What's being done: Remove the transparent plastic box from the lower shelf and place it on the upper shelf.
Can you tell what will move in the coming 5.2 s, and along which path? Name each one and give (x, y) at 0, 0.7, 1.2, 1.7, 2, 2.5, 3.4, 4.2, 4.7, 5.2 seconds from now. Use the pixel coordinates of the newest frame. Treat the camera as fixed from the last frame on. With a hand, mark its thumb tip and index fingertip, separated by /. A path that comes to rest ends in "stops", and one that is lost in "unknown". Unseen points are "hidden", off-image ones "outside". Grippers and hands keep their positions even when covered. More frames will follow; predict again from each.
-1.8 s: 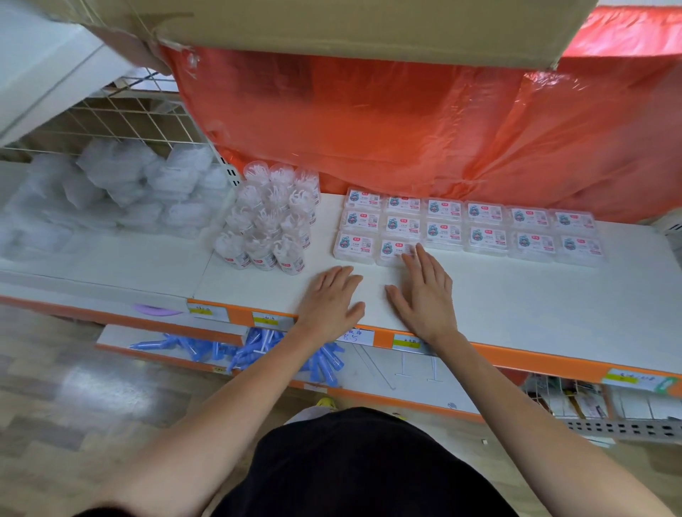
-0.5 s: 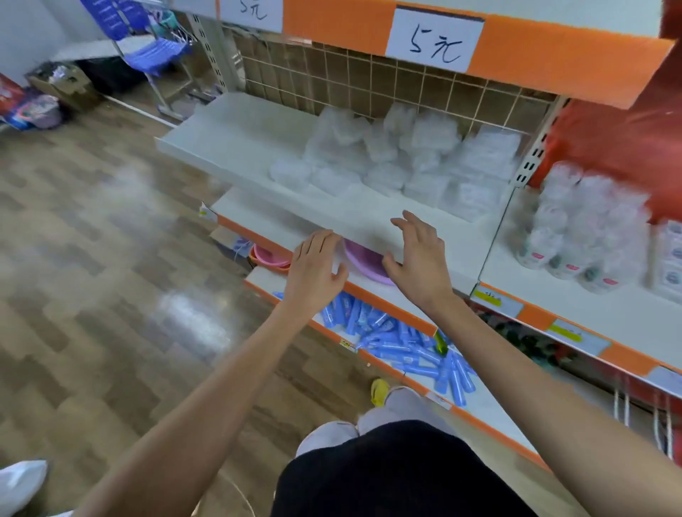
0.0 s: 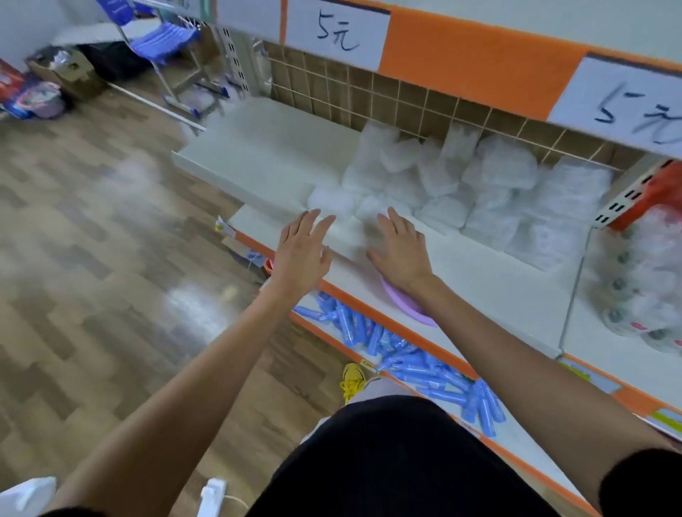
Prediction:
transparent plastic box: (332, 199) (337, 203) (342, 211) (412, 250) (526, 310) outside outside outside outside outside
transparent plastic box: (375, 208) (385, 229) (390, 234) (465, 285) (587, 357) outside outside outside stops
left hand: (322, 250)/(327, 219) (331, 215)/(338, 184) (337, 226)/(344, 195) (406, 269)/(419, 232) (516, 336)/(533, 289) outside outside outside outside outside
right hand: (369, 247)/(381, 213) (369, 244)/(385, 226) (372, 243)/(394, 218) (444, 300)/(485, 266) (570, 382)/(635, 352) outside outside outside outside outside

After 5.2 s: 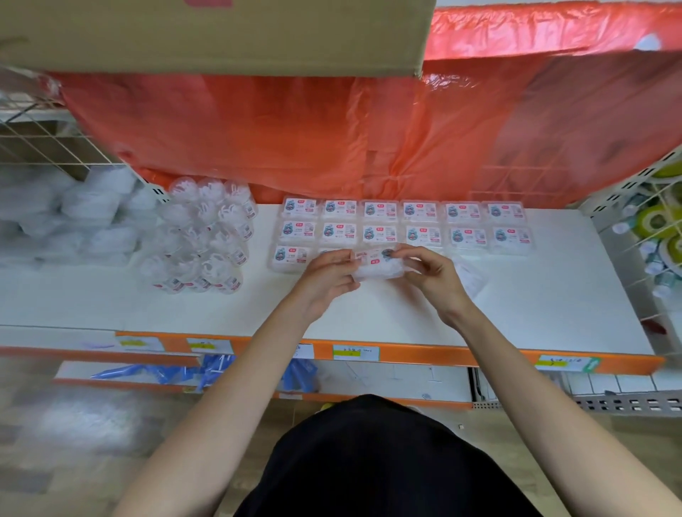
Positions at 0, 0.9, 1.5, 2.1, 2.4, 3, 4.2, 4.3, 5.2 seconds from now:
transparent plastic box: (378, 263) (385, 271) (384, 278) (388, 281) (385, 273) (380, 262) stops
transparent plastic box: (468, 277) (468, 277) (468, 277) (468, 277) (468, 277) (468, 277) (456, 275) (452, 269) (392, 273)
left hand: (361, 263)/(359, 254) (366, 274)/(367, 264) (351, 272)/(352, 261) (341, 300)/(335, 267) (341, 301)/(335, 267) (341, 300)/(334, 267) (354, 291)/(347, 271) (360, 277)/(361, 270) (365, 252)/(375, 262)
right hand: (406, 281)/(392, 256) (385, 281)/(392, 266) (380, 295)/(394, 259) (386, 303)/(397, 279) (379, 303)/(388, 280) (364, 303)/(381, 268) (451, 290)/(470, 270) (444, 284)/(470, 260) (406, 276)/(410, 262)

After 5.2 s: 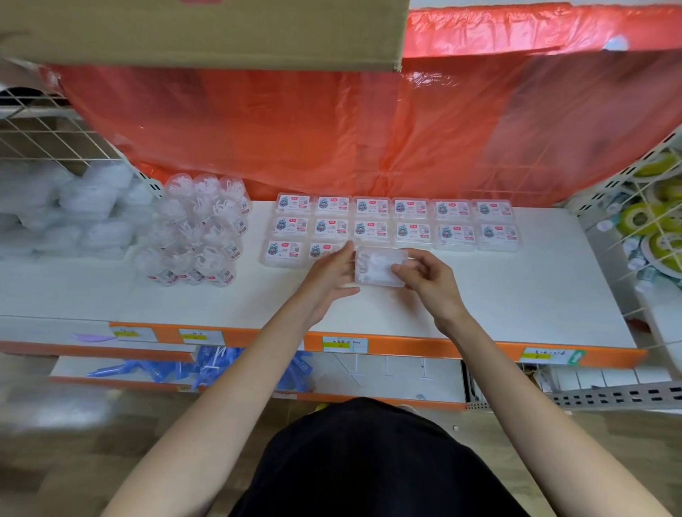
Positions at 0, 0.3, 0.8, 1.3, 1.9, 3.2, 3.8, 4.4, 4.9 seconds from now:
transparent plastic box: (380, 267) (376, 268) (377, 269) (384, 263) (393, 276) (416, 259) (414, 258) (414, 258) hidden
left hand: (354, 244)/(364, 254) (353, 243)/(360, 257) (362, 266)/(362, 247) (366, 256)/(365, 252) (373, 260)/(387, 255) (359, 293)/(356, 261) (358, 293)/(353, 256) (204, 322)/(176, 290) outside
right hand: (394, 269)/(398, 255) (390, 281)/(392, 259) (402, 258)/(400, 252) (401, 267)/(401, 252) (387, 293)/(397, 259) (408, 297)/(419, 267) (404, 298)/(414, 263) (252, 311)/(251, 278) (31, 353)/(23, 310)

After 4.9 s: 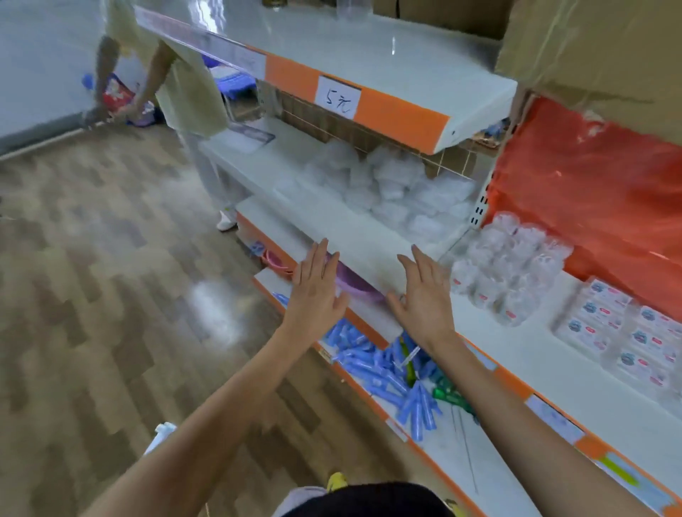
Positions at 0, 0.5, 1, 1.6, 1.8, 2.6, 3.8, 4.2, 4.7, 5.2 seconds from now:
transparent plastic box: (290, 190) (290, 190) (290, 190) (290, 190) (290, 190) (287, 183) (346, 226) (405, 284) (512, 354) outside
transparent plastic box: hidden (343, 157) (343, 157) (343, 157) (343, 157) (331, 172) (370, 254) (432, 323) (553, 415) outside
left hand: (343, 293)/(333, 261) (284, 256)/(276, 227) (276, 191)/(277, 169) (284, 191)/(297, 179) (283, 190)/(296, 178) (281, 188)/(295, 174) (334, 230)/(354, 212) (389, 287)/(414, 268) (495, 359)/(525, 338) outside
right hand: (392, 291)/(401, 259) (321, 238)/(331, 213) (311, 198)/(323, 178) (315, 172)/(335, 148) (317, 178)/(334, 159) (313, 174)/(324, 167) (352, 257)/(384, 246) (409, 324)/(450, 321) (526, 407)/(590, 420) outside

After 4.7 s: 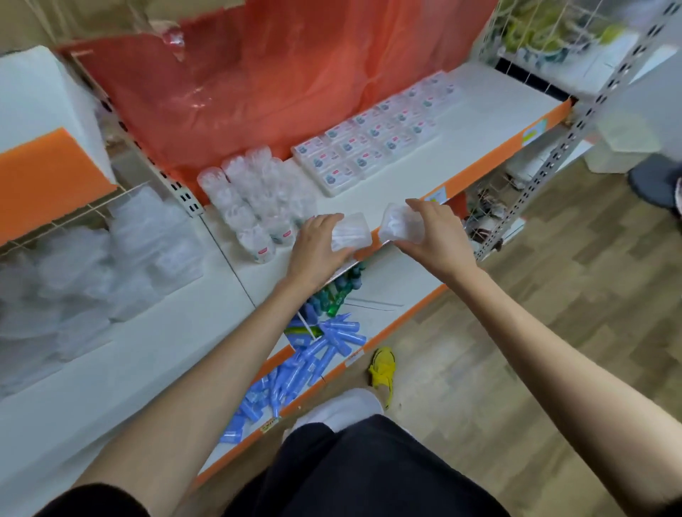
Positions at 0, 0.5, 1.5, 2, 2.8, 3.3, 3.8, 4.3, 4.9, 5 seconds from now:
transparent plastic box: (351, 231) (421, 149) (443, 107) (453, 96) (447, 94) (451, 94) (463, 93) (465, 99) stops
transparent plastic box: (402, 224) (472, 132) (483, 113) stops
left hand: (352, 246)/(340, 215) (422, 162)/(409, 137) (447, 119)/(422, 103) (457, 108)/(434, 87) (436, 101)/(422, 101) (433, 90)/(424, 98) (443, 96)/(441, 95) (442, 130)/(426, 121) stops
right hand: (395, 239)/(410, 202) (466, 150)/(476, 120) (479, 110)/(466, 110) (456, 87)/(450, 96) (465, 101)/(455, 86) (453, 96)/(442, 92) (469, 111)/(451, 82) (465, 113)/(460, 95) (466, 112)/(454, 115) (465, 114)/(453, 116)

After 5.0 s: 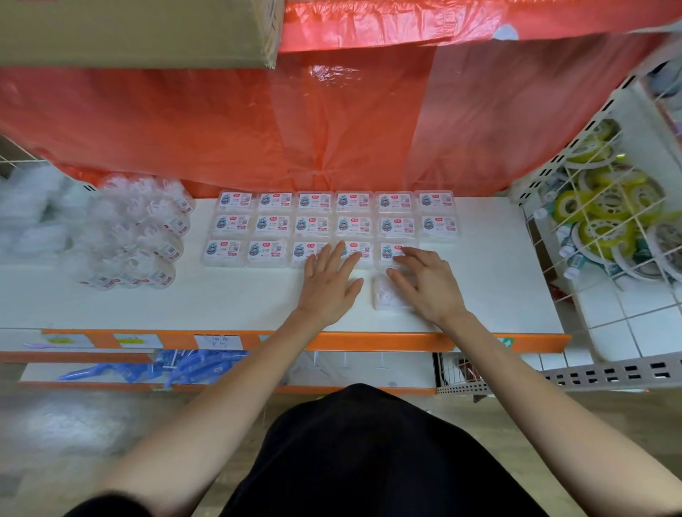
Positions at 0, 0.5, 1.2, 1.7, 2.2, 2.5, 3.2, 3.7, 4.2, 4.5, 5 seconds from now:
transparent plastic box: (391, 293) (395, 295) (374, 283) (370, 269) (364, 270) (364, 273) (401, 259) (445, 263) (443, 257) stops
left hand: (357, 276)/(356, 249) (349, 279)/(349, 244) (358, 275)/(355, 272) (336, 251)/(353, 261) (347, 271)/(345, 256) (348, 272)/(349, 253) (372, 265)/(375, 248) (392, 286)/(392, 251) (395, 293)/(391, 251) (395, 293)/(391, 251) (387, 283)/(378, 239)
right hand: (393, 271)/(397, 260) (392, 313)/(399, 290) (376, 301)/(377, 268) (386, 275)/(390, 254) (398, 288)/(382, 269) (371, 267)/(377, 258) (408, 281)/(414, 249) (451, 283)/(456, 256) (432, 288)/(440, 266) (428, 283)/(438, 257) (407, 282)/(410, 256)

